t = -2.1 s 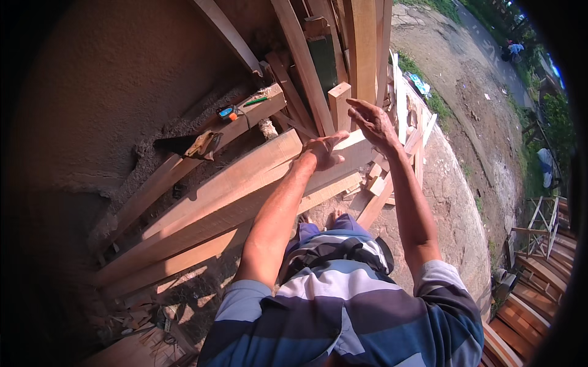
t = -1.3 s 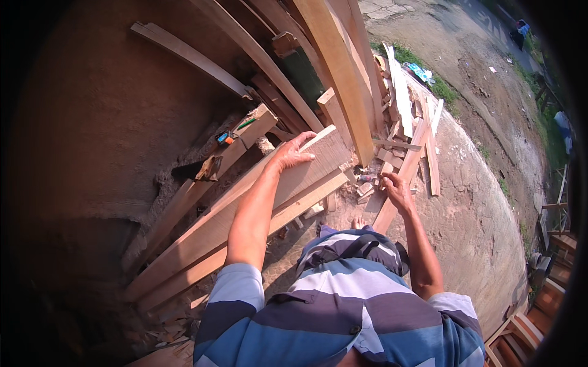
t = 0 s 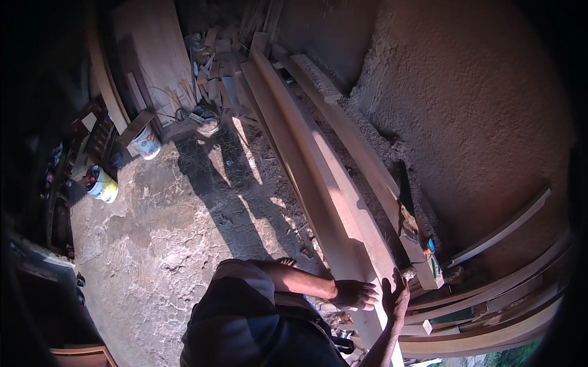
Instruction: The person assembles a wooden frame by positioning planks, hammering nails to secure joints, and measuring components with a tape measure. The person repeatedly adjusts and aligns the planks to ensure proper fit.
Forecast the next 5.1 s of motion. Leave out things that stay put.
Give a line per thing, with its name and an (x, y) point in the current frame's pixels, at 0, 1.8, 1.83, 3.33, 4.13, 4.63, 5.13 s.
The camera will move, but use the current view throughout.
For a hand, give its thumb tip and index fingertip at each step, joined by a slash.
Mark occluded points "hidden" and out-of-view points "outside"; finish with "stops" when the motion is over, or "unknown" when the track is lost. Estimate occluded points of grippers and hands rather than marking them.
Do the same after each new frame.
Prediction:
long wide wooden plank: (329, 216) (293, 136) (295, 135) (311, 173) (312, 185) (334, 260) (352, 276)
left hand: (352, 311)/(374, 307) (258, 137)/(282, 132) (259, 137)/(283, 131) (326, 219)/(337, 200) (309, 194)/(311, 163) (321, 245)/(324, 220) (343, 257)/(329, 231)
right hand: (385, 281)/(396, 269) (283, 292)/(304, 282) (283, 292)/(304, 281) (359, 290)/(378, 285) (350, 293)/(368, 275) outside outside/(393, 361)

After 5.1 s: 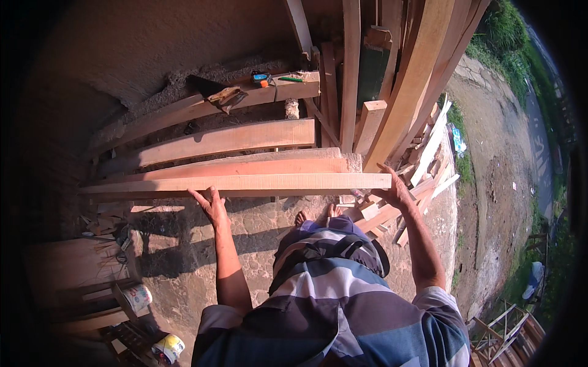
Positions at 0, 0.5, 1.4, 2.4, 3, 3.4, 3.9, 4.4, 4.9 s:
long wide wooden plank: (230, 185) (234, 178) (234, 182) (224, 193) (257, 184) (261, 189) (257, 190) (255, 190) (217, 188)
left hand: (212, 187)/(190, 189) (258, 185)/(266, 175) (261, 186)/(260, 180) (252, 195)/(252, 178) (253, 202)/(252, 183) (256, 209)/(255, 190) (258, 210)/(259, 193) (260, 200)/(264, 188) (269, 191)/(267, 187)
right hand: (377, 192)/(381, 168) (381, 187)/(373, 165) (383, 183)/(371, 171) (388, 189)/(377, 189) (381, 190)/(391, 147) (395, 165)/(379, 166) (381, 167)/(375, 175) (377, 163)/(370, 174) (373, 154)/(366, 157)

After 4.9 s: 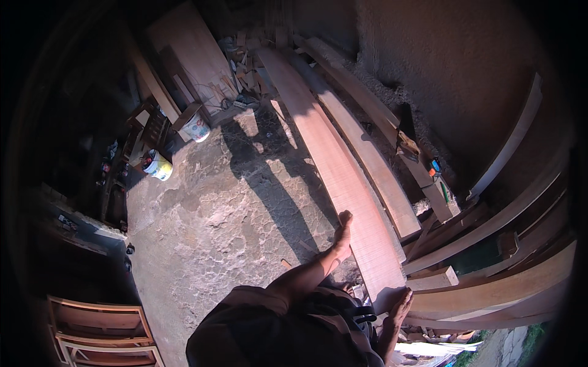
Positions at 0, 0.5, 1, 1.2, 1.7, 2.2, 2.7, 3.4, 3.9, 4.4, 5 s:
long wide wooden plank: (335, 170) (336, 161) (329, 147) (329, 145) (341, 177) (347, 183) (332, 165) (304, 114) (310, 120) (332, 163) (337, 175)
left hand: (350, 215)/(351, 213) (363, 219)/(358, 228) (350, 194)/(347, 196) (338, 172)/(335, 175) (322, 151)/(322, 156) (317, 141)/(319, 148) (311, 140)/(311, 150) (305, 132)/(305, 136) (308, 133)/(305, 145) (299, 119)/(298, 127) (301, 121)/(301, 132)
right hand: (411, 291)/(406, 287) (419, 288)/(415, 287) (419, 285)/(418, 289) (420, 286)/(417, 291) (400, 318)/(392, 312) (385, 311)/(377, 303) (397, 286)/(384, 296) (411, 271)/(409, 272) (410, 273)/(408, 275) (391, 288)/(392, 287) (394, 286)/(392, 285)

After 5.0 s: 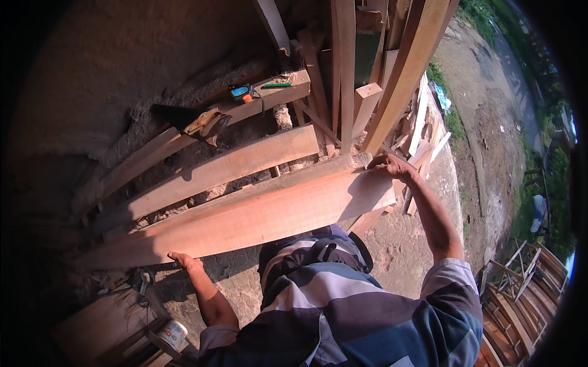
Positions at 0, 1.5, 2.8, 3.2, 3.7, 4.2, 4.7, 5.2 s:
long wide wooden plank: (234, 225) (217, 227) (220, 227) (192, 242) (177, 239) (216, 235) (214, 234) (206, 219)
hand saw with wooden handle: (193, 121) (193, 121) (193, 121) (193, 121) (188, 120) (317, 112) (382, 258) (374, 257)
left hand: (167, 253)/(177, 248) (148, 243)/(156, 240) (341, 204)/(327, 182) (345, 207)/(328, 192) (346, 209)/(339, 201) (347, 204)/(331, 183) (340, 179)/(317, 172) (309, 156)/(308, 157)
right hand: (374, 171)/(370, 169) (392, 151)/(389, 149) (366, 169)/(358, 166) (286, 134)/(278, 125) (210, 136)/(195, 136) (345, 194)/(369, 146) (382, 293)/(397, 278) (371, 288)/(386, 271)

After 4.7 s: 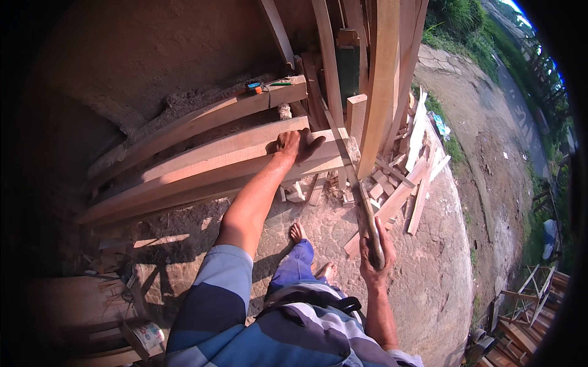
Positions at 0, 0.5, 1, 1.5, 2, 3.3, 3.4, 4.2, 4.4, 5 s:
hand saw with wooden handle: (354, 183) (346, 185) (349, 219) (342, 183) (340, 170) (344, 195) (333, 139) (349, 223) (339, 147) (334, 136)
left hand: (322, 141)/(304, 140) (299, 129)/(299, 132) (307, 129)/(302, 131) (309, 146)/(295, 131) (309, 149)/(294, 133) (304, 142)/(299, 132) (297, 137)/(295, 135) (311, 150)/(303, 133) (306, 147)/(300, 140) (299, 141)/(297, 138)
right hand: (362, 239)/(377, 218) (350, 232)/(364, 212) (355, 275)/(370, 256) (347, 238)/(362, 219) (341, 207)/(356, 188) (346, 240)/(361, 219) (339, 180)/(349, 158) (347, 273)/(364, 256) (336, 182)/(347, 162) (334, 166)/(344, 146)

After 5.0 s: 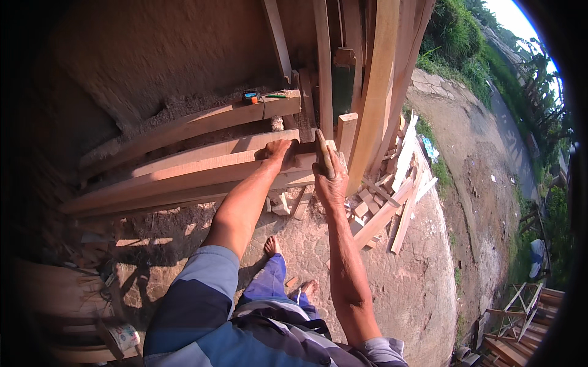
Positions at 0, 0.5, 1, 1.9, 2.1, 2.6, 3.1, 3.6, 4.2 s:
hand saw with wooden handle: (322, 147) (322, 146) (323, 157) (330, 231) (321, 148) (323, 164) (325, 187) (325, 196) (324, 182)
right hand: (321, 176)/(331, 157) (321, 176)/(331, 157) (320, 187)/(332, 167) (327, 278)/(342, 260) (316, 168)/(328, 149) (316, 193)/(328, 174) (320, 221)/(334, 201) (320, 233)/(335, 213) (319, 219)/(333, 198)

